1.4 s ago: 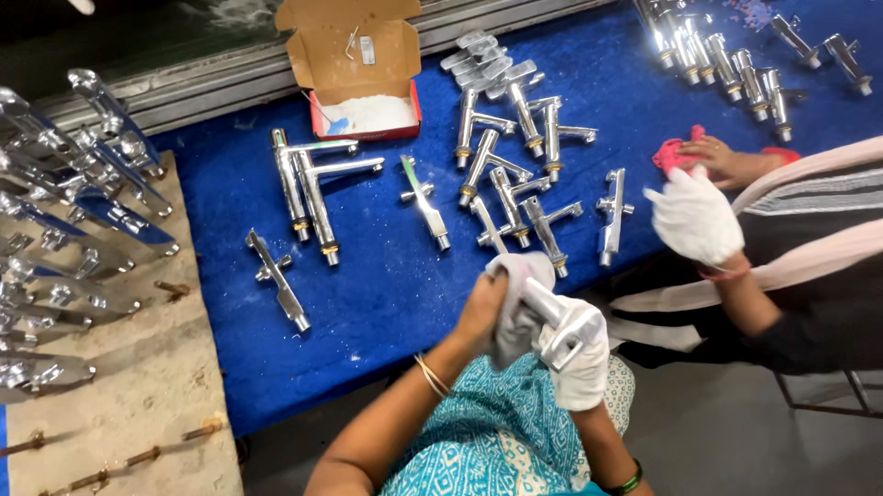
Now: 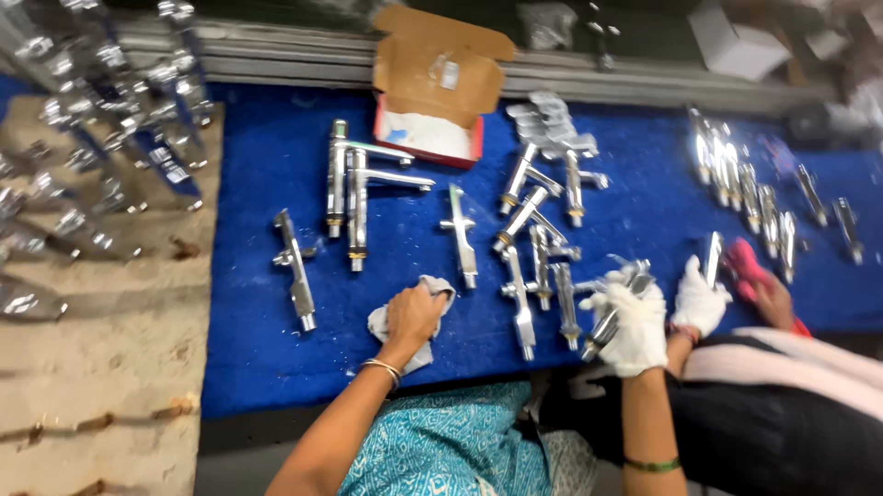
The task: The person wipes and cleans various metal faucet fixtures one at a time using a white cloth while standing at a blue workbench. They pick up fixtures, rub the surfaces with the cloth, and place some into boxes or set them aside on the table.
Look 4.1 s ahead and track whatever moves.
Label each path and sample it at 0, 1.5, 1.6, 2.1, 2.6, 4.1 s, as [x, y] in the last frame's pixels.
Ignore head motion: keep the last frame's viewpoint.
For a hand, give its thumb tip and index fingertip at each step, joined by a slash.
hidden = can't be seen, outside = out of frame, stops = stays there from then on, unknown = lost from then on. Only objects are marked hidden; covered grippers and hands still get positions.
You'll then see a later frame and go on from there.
white wiping cloth: [411, 322] [51, 250] [57, 238] [106, 191] [422, 311] [424, 303]
flat chrome two-way faucet: [617, 311] [647, 308] stops
flat chrome two-way faucet: hidden [56, 230] [57, 220] [171, 198] [460, 329] [477, 331]
left hand: [445, 293]/[426, 298] [103, 206]/[9, 201] [106, 200]/[19, 195] [145, 177]/[99, 161] [432, 265]/[420, 268] [474, 270]/[467, 262]
right hand: [610, 281]/[623, 269] [461, 388]/[464, 351] [464, 389]/[465, 352] [467, 381]/[474, 347] [470, 378]/[462, 372] [474, 389]/[480, 385]

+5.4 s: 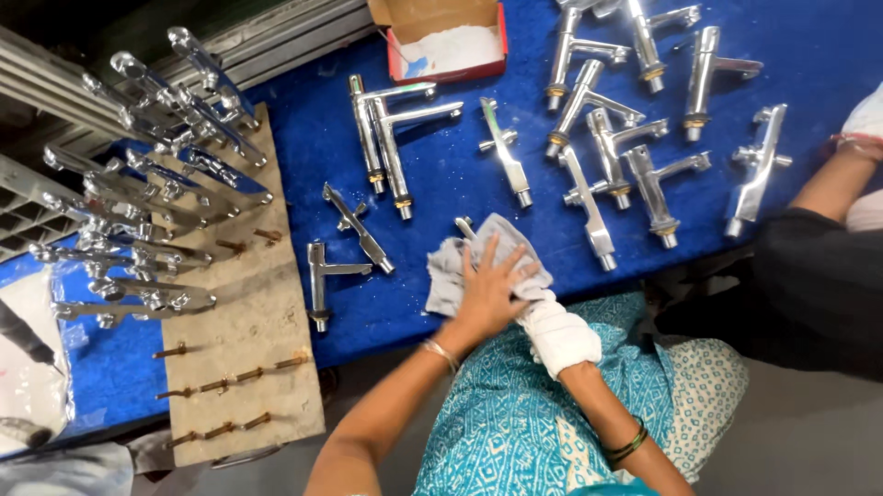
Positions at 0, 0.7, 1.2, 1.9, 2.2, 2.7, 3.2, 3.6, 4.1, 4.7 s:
white wiping cloth: [483, 265] [489, 266] [488, 261] [430, 203] [442, 206] [484, 243] [544, 275] [541, 275] [549, 285] [552, 284]
flat chrome two-way faucet: [494, 265] [496, 258] [498, 253] [500, 249] [518, 246] [538, 209] [553, 220] [564, 212] [578, 227] [588, 232]
left hand: [533, 307]/[534, 266] [540, 300]/[539, 254] [539, 291]/[537, 249] [421, 229]/[422, 217] [426, 227]/[435, 215] [490, 252]/[499, 239] [552, 247]/[558, 223] [560, 242]/[563, 219] [573, 258]/[575, 235] [573, 271]/[581, 249]
right hand: [517, 313]/[525, 326] [520, 310]/[527, 315] [513, 305]/[532, 309] [509, 299]/[535, 292] [525, 304]/[538, 305] [532, 291]/[534, 275] [545, 286]/[559, 259] [559, 296]/[566, 278] [563, 319]/[566, 294] [574, 333]/[582, 300]

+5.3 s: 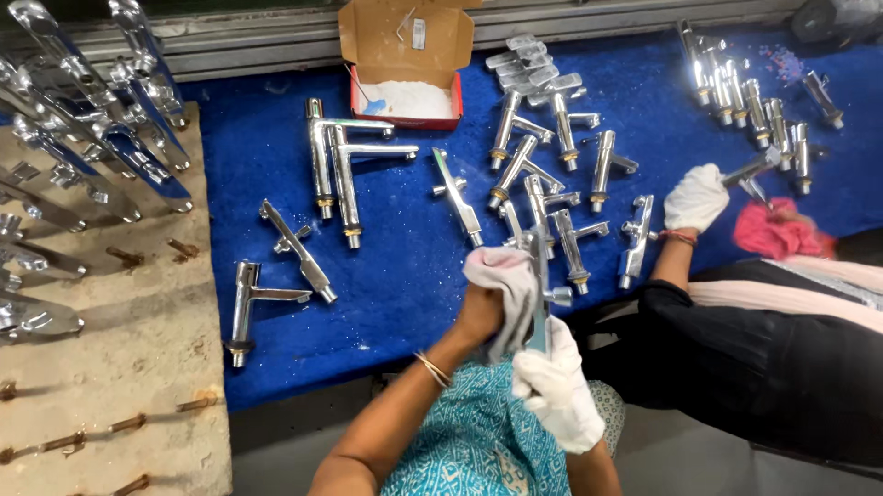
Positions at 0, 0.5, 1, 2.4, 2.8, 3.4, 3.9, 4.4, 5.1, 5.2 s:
white wiping cloth: [504, 292] [441, 267] [454, 261] [470, 296] [501, 319] [496, 296] [498, 309] [502, 302] [525, 370] [510, 369]
flat chrome two-way faucet: [538, 282] [483, 296] [489, 292] [509, 288] [520, 302] [549, 321] [548, 349] [539, 349] [554, 319] [549, 316]
left hand: [535, 289]/[530, 269] [469, 298]/[468, 274] [474, 284]/[471, 251] [484, 284]/[487, 270] [530, 310]/[536, 291] [531, 304]/[532, 285] [516, 310]/[533, 291] [529, 298]/[528, 280] [545, 339]/[548, 319] [536, 341]/[542, 319]
right hand: [520, 356]/[535, 313] [504, 295]/[489, 316] [502, 292]/[488, 316] [527, 324]/[506, 331] [528, 351]/[547, 348] [589, 350]/[537, 376] [592, 368]/[553, 413] [555, 367]/[509, 401] [542, 393]/[555, 355] [545, 373]/[542, 349]

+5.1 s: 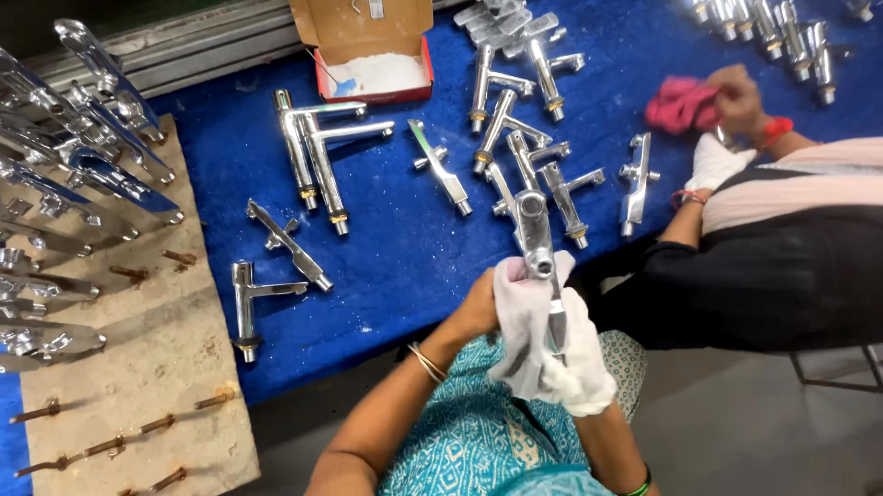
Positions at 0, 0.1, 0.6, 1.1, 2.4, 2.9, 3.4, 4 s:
white wiping cloth: [524, 325] [508, 327] [505, 315] [516, 315] [545, 326] [537, 312] [436, 272] [422, 270]
flat chrome two-way faucet: [544, 270] [541, 269] [535, 271] [522, 251] [629, 286] [602, 249] [563, 222] [558, 130]
left hand: [539, 292]/[542, 272] [530, 295]/[536, 273] [530, 303]/[538, 265] [532, 304]/[537, 265] [560, 309]/[562, 295] [536, 307]/[537, 307] [424, 255]/[431, 245] [403, 253]/[404, 250]
right hand: [535, 344]/[544, 305] [543, 325]/[539, 303] [568, 295]/[531, 337] [606, 284]/[599, 286] [675, 256]/[640, 247] [554, 267]/[550, 248] [540, 245]/[552, 231] [536, 142]/[546, 126]

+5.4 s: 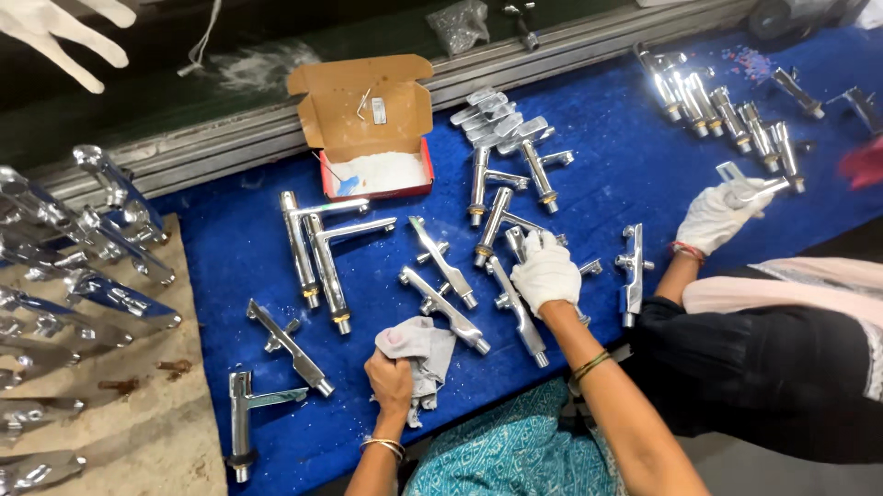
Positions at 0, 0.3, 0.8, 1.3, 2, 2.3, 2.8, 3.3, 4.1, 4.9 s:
flat chrome two-way faucet: [517, 311] [517, 311] [517, 311] [517, 311] [550, 296] [552, 297] [590, 283] [611, 281] stops
round chrome pillar tap: [563, 285] [567, 256] [621, 156] [613, 153] stops
round chrome pillar tap: [521, 256] [546, 242] [597, 145] [579, 129] stops
round chrome pillar tap: [491, 225] [491, 225] [491, 225] [491, 225] [491, 225] [491, 225] [491, 225] [491, 225] [522, 227] [691, 199]
round chrome pillar tap: [479, 183] [479, 183] [479, 183] [479, 183] [479, 183] [479, 183] [479, 183] [479, 183] [488, 192] [659, 177]
left hand: [399, 342]/[395, 331] [401, 339]/[395, 327] [404, 347]/[397, 338] [408, 345]/[401, 338] [410, 339]/[404, 332] [409, 338]/[402, 327] [410, 337]/[403, 327] [412, 339]/[408, 332] [419, 346]/[410, 338] [417, 345]/[407, 338]
right hand: [514, 266]/[531, 238] [541, 246]/[550, 230] [587, 135]/[612, 104] [537, 174]/[545, 167] [524, 282]/[562, 236] [539, 290]/[553, 271] [585, 289]/[584, 268] [507, 250]/[526, 220] [489, 211]/[502, 206] [657, 194]/[673, 176]

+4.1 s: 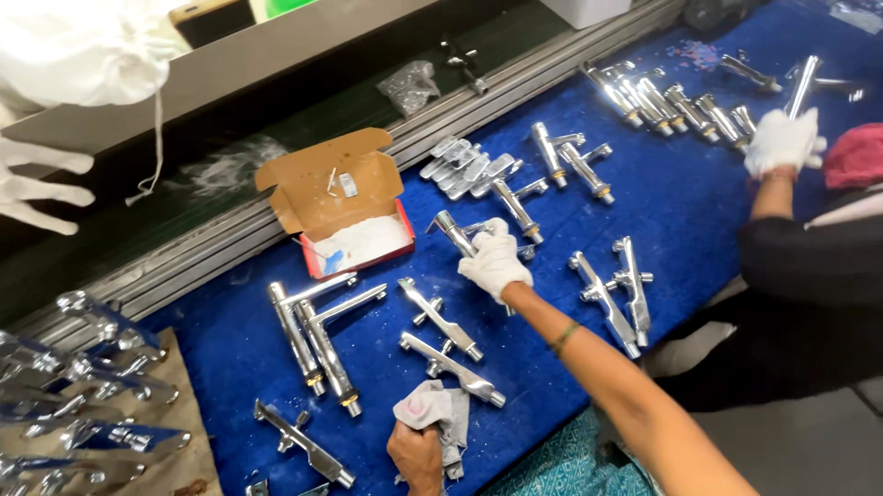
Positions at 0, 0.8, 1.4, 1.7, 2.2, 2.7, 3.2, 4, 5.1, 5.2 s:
white wiping cloth: [436, 419] [433, 419] [432, 419] [432, 416] [429, 417] [435, 412] [433, 405] outside [394, 369] [449, 383]
flat chrome two-way faucet: [633, 289] [633, 289] [618, 258] [603, 239] stops
flat chrome two-way faucet: [453, 368] [453, 368] [453, 368] [453, 368] [429, 374] [481, 369] [573, 333] [587, 370] stops
flat chrome two-way faucet: [440, 318] [440, 318] [440, 318] [440, 318] [422, 324] [466, 324] [553, 297] [572, 335] stops
flat chrome two-way faucet: [604, 303] [604, 303] [589, 276] [579, 256] stops
flat chrome two-way faucet: [305, 444] [305, 444] [305, 444] [305, 444] [305, 444] [305, 444] [305, 444] [305, 444] [439, 402] [468, 389]
round chrome pillar tap: [499, 269] [660, 202] [657, 217] stops
round chrome pillar tap: [459, 241] [626, 185] [620, 198] stops
left hand: [424, 410]/[415, 403] [423, 409]/[413, 404] [421, 407]/[413, 405] [423, 406]/[415, 401] [416, 410]/[408, 403] [423, 404]/[416, 400] [418, 402]/[415, 399] [244, 488]/[241, 461] [405, 374]/[393, 356] [444, 370]/[435, 350]
right hand: [463, 262]/[475, 253] [625, 205]/[637, 184] [589, 297]/[599, 269] [576, 278]/[583, 241] [414, 383]/[409, 341] [465, 364]/[467, 338] [566, 331]/[549, 296] [520, 404]/[524, 350] [498, 444]/[488, 413] [499, 451]/[484, 430]

